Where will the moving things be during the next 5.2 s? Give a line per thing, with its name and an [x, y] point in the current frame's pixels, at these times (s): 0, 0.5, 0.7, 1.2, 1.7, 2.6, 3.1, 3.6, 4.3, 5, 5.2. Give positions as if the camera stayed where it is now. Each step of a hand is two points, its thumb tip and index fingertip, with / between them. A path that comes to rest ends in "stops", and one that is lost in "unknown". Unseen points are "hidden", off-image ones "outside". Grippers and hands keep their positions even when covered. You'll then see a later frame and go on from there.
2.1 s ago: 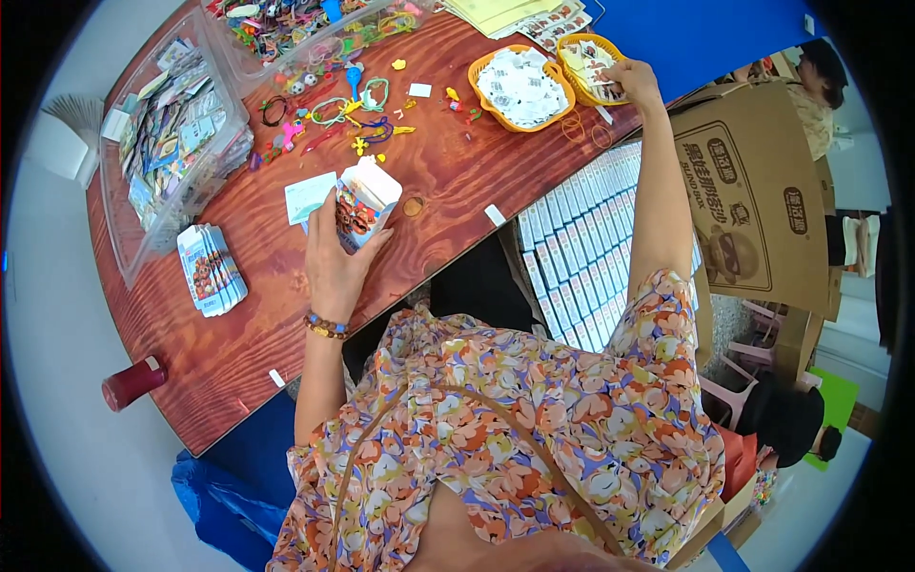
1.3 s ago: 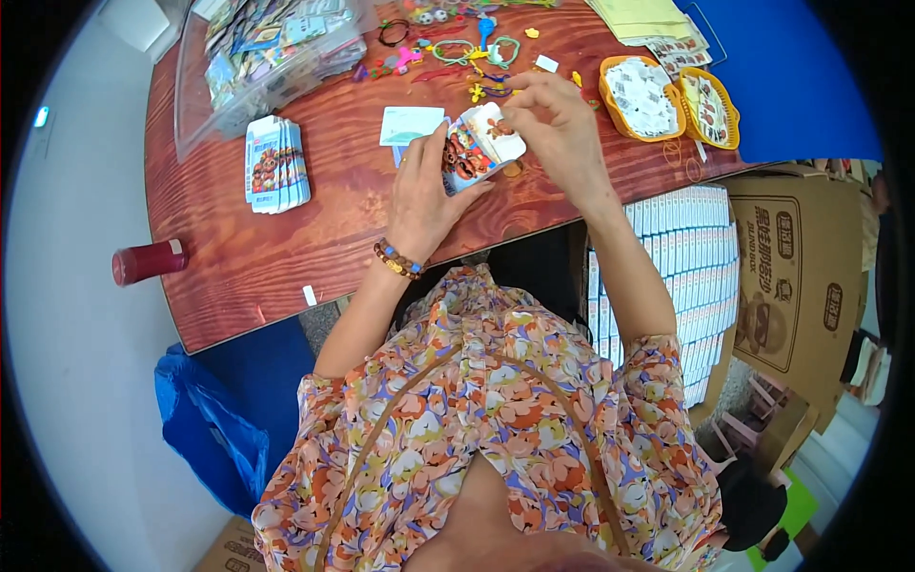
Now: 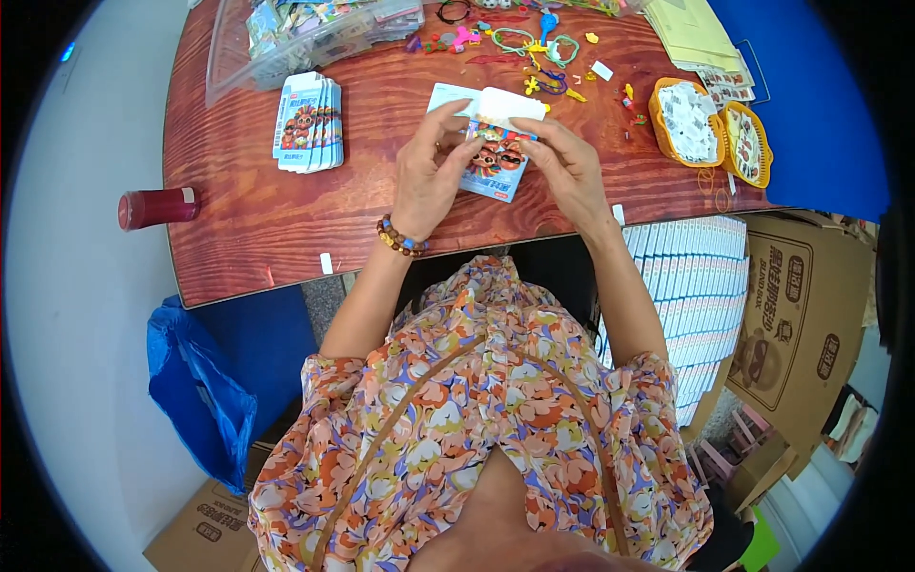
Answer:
blue cartoon box: [497, 157] [493, 179] [496, 186] [500, 195] [502, 202] [572, 235] [722, 372] hidden hidden hidden hidden
blue cartoon box: [299, 124] [299, 124] [299, 124] [299, 124] [299, 124] [299, 124] [299, 124] [299, 124] [305, 123] [430, 149] [429, 135]
left hand: [480, 146]/[464, 108] [479, 168]/[481, 142] [481, 173]/[481, 149] [489, 186]/[474, 146] [494, 191]/[485, 152] [546, 209]/[554, 181] [507, 168]/[518, 140] [433, 121]/[417, 91] [328, 133]/[269, 120] [442, 188]/[398, 121] [449, 169]/[403, 122]
right hand: [526, 146]/[516, 123] [521, 157]/[515, 137] [523, 160]/[513, 147] [520, 164]/[504, 152] [523, 178]/[511, 162] [600, 236]/[594, 219] [724, 378]/[729, 379] [713, 348]/[723, 337] [503, 177]/[482, 164] [445, 131]/[433, 107] [473, 130]/[474, 97]

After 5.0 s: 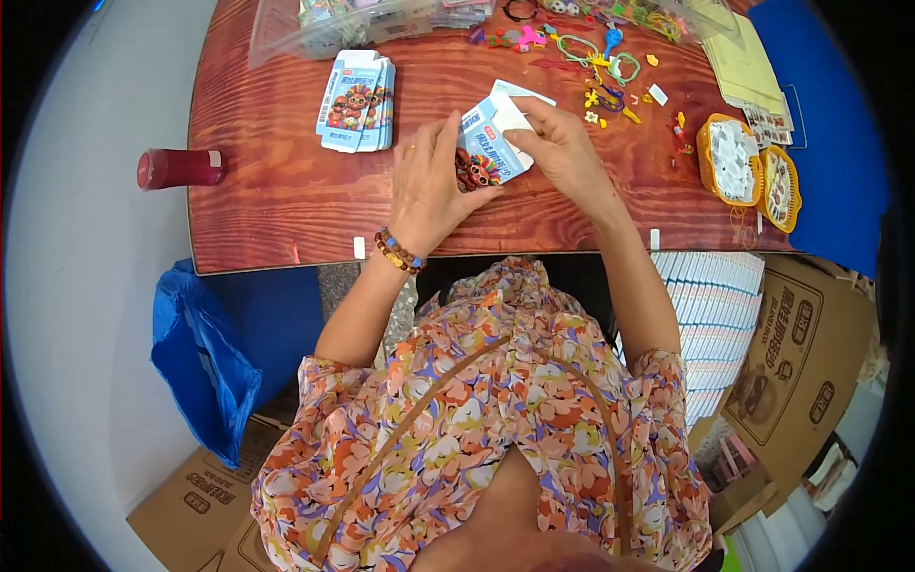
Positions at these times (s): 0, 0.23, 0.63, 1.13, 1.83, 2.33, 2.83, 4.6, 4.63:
blue cartoon box: [488, 147] [488, 133] [508, 168] [513, 184] [532, 196] [537, 201] [540, 208] stops
left hand: [493, 188]/[460, 114] [503, 171]/[463, 116] [508, 173]/[484, 121] [505, 183]/[501, 136] [522, 197]/[515, 143] [529, 201]/[510, 142] [531, 213]/[534, 150] stops
right hand: [506, 133]/[495, 106] [535, 136]/[539, 103] [542, 147]/[530, 129] [546, 149]/[537, 147] [561, 147]/[547, 139] [568, 162]/[554, 148] [566, 189]/[555, 161] [560, 199]/[547, 172] [561, 198]/[549, 171]

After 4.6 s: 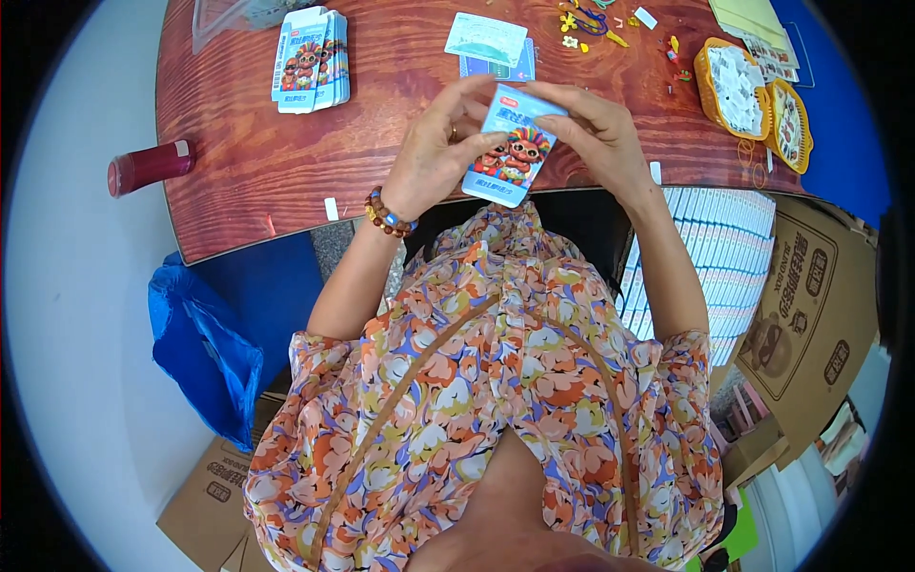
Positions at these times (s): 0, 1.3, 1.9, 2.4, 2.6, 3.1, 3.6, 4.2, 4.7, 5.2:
blue cartoon box: [512, 146] [449, 81] [445, 67] [487, 73] [483, 73] [456, 58] [477, 56] [494, 59] [483, 65] [483, 63]
pale green card: [486, 39] [495, 41] [523, 23] hidden hidden hidden hidden hidden hidden hidden
left hand: [503, 143]/[500, 83] [473, 120]/[418, 54] [462, 108]/[414, 49] [496, 113]/[465, 40] [489, 111]/[454, 44] [469, 94]/[422, 38] [483, 97]/[439, 36] [510, 103]/[469, 38] [497, 109]/[447, 47] [496, 104]/[450, 43]
right hand: [542, 128]/[524, 100] [504, 49]/[532, 18] [572, 11]/[568, 4] [509, 45]/[507, 35] [506, 50]/[503, 36] outside outside [525, 52]/[526, 35] outside/[629, 2] [609, 2]/outside

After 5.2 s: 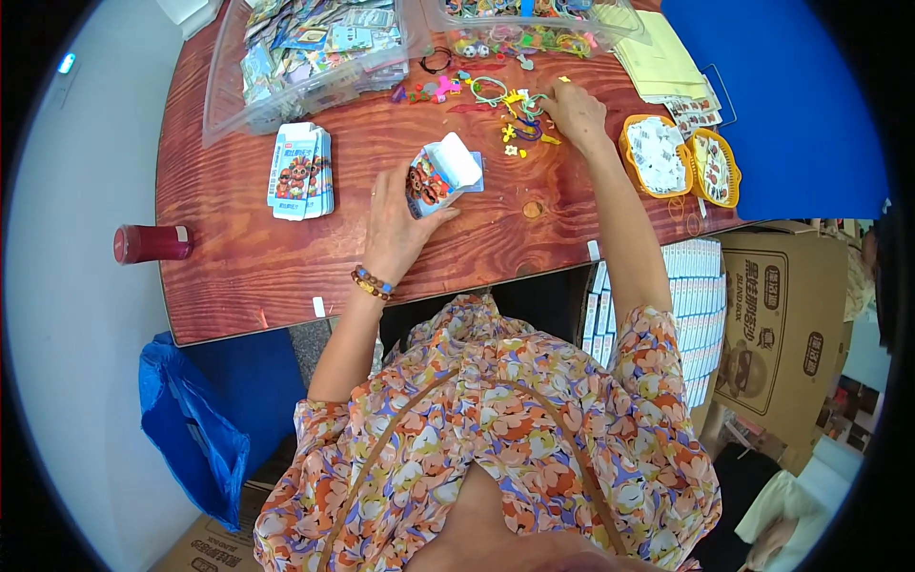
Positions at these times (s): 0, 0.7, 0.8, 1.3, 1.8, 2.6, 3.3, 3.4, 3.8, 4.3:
blue cartoon box: [439, 177] [438, 173] [427, 176] [436, 179] [459, 170] [474, 176] [477, 180] [481, 180] [486, 185] [502, 181]
green cord bracelet: [535, 106] [520, 143] [530, 171] [547, 171] stops
yellow plastic toy: [512, 99] [496, 128] [512, 157] [516, 172] stops
small white packet: hidden hidden hidden hidden hidden hidden [657, 146] [659, 151] [661, 157] [530, 166]
left hand: [452, 211]/[412, 161] [452, 211]/[413, 163] [446, 212]/[404, 164] [446, 215]/[408, 164] [465, 205]/[433, 153] [482, 212]/[453, 158] [485, 216]/[455, 159] [489, 216]/[459, 158] [494, 222]/[463, 163] [501, 217]/[475, 158]
right hand: [542, 102]/[554, 94] [542, 138]/[541, 134] [544, 161]/[544, 158] [527, 94]/[537, 94] [487, 160]/[495, 160] [650, 142]/[656, 142] [661, 146]/[661, 147] [666, 148]/[665, 151] [662, 145]/[664, 156] [542, 163]/[546, 166]

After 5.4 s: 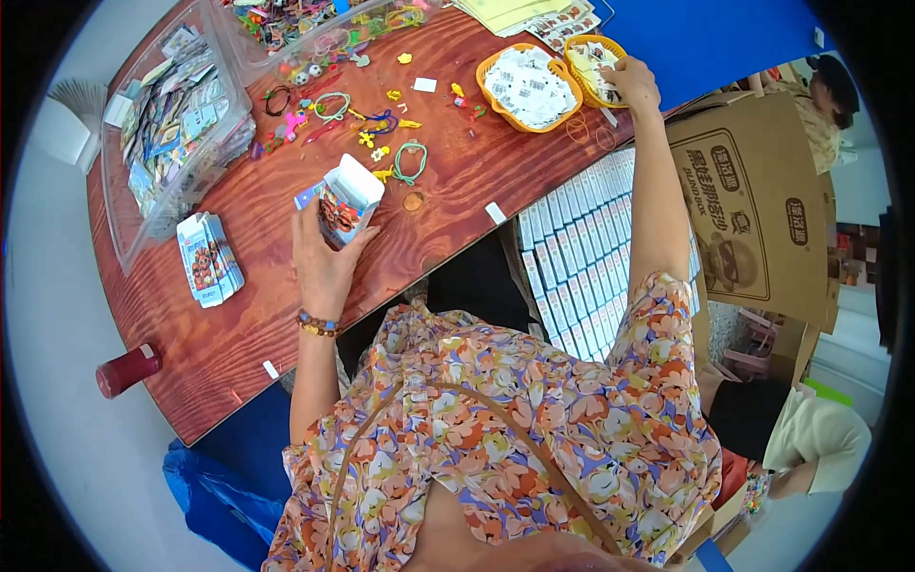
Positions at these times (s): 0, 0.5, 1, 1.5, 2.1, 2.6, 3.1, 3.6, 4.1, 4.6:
blue cartoon box: [347, 203] [368, 191] [345, 201] [344, 193] [349, 242] [359, 251] [368, 254] [367, 256] [376, 252] [385, 252]
left hand: [373, 230]/[321, 194] [384, 224]/[330, 188] [375, 224]/[318, 192] [370, 215]/[314, 188] [341, 242]/[326, 209] [352, 253]/[335, 224] [359, 256]/[324, 223] [362, 257]/[336, 220] [364, 251]/[348, 218] [382, 249]/[364, 217]
right hand: [604, 73]/[618, 69] [606, 53]/[602, 40] [347, 176]/[337, 157] [360, 207]/[355, 179] [369, 210]/[353, 193] [364, 207]/[351, 201] [374, 215]/[358, 210] [383, 236]/[358, 218] [402, 231]/[379, 206] [401, 230]/[386, 213]

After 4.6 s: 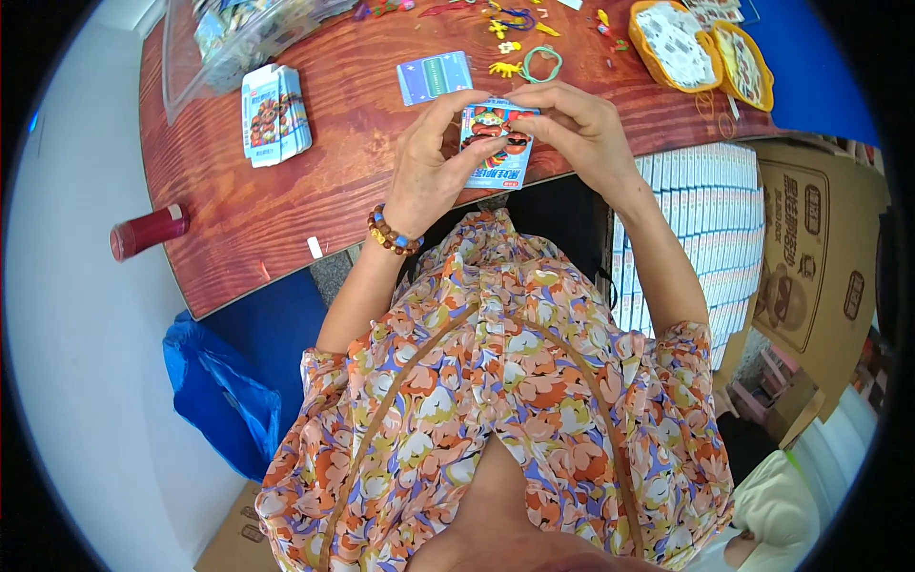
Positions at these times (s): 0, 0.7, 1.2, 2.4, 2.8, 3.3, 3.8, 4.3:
blue cartoon box: [496, 144] [740, 232] [748, 308] hidden hidden hidden hidden hidden
blue cartoon box: [267, 116] [267, 116] [267, 116] [273, 110] [361, 118] [392, 129] [412, 139] [424, 143]
left hand: [494, 141]/[484, 100] [568, 161]/[571, 94] [500, 150]/[514, 103] [324, 130]/[233, 109] [389, 155]/[322, 105] [406, 132]/[363, 100] [409, 144]/[385, 99] [421, 147]/[390, 95]
right hand: [521, 127]/[510, 104] [757, 245]/[740, 233] [748, 310]/[753, 311] [386, 88]/[375, 82] [360, 89]/[351, 89] [414, 105]/[403, 85] [434, 54]/[422, 55] [434, 88]/[414, 86]

